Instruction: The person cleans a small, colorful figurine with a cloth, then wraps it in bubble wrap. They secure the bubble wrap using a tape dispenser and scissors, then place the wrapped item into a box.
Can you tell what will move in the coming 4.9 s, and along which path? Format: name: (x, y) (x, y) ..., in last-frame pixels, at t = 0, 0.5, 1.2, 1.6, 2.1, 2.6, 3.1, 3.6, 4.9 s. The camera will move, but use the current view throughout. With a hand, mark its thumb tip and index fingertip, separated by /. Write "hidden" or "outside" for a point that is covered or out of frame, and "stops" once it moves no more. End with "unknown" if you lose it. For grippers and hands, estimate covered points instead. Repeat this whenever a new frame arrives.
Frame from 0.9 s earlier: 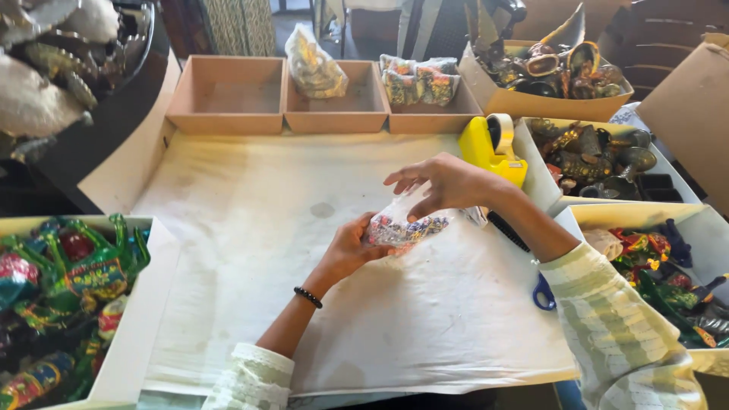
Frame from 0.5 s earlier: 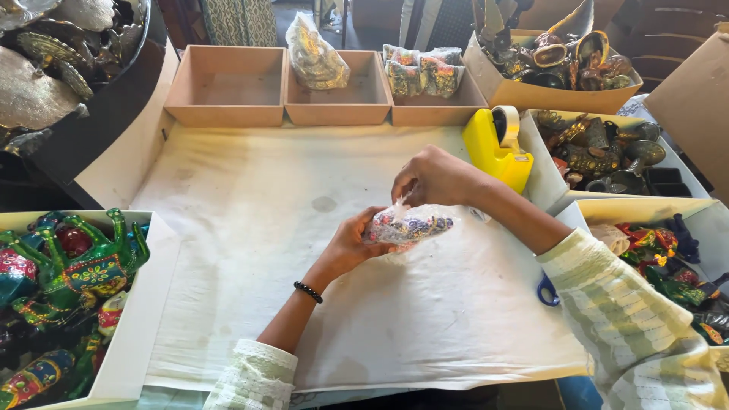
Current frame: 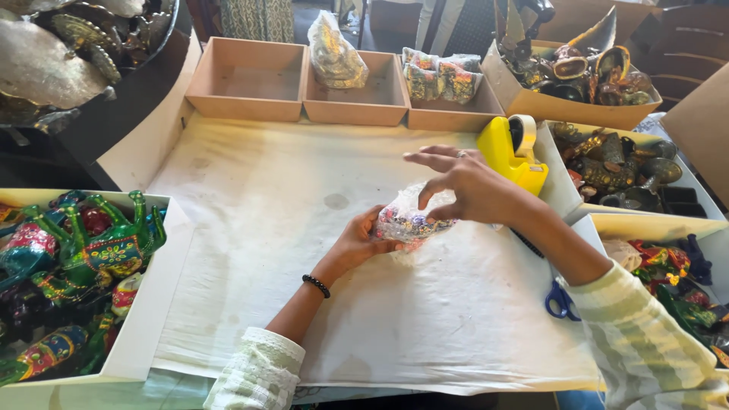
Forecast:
left hand: (402, 246)/(402, 212) (401, 245)/(401, 211) (403, 245)/(401, 210) (402, 242)/(400, 208) (403, 242)/(400, 208) (405, 244)/(403, 203) (413, 227)/(409, 219) (409, 223)/(408, 213) (382, 193)/(398, 198)
right hand: (430, 224)/(419, 200) (408, 209)/(409, 201) (425, 221)/(421, 204) (428, 219)/(424, 211) (424, 208)/(397, 193) (425, 201)/(409, 187) (422, 207)/(405, 198) (419, 208)/(412, 201) (409, 200)/(408, 192)

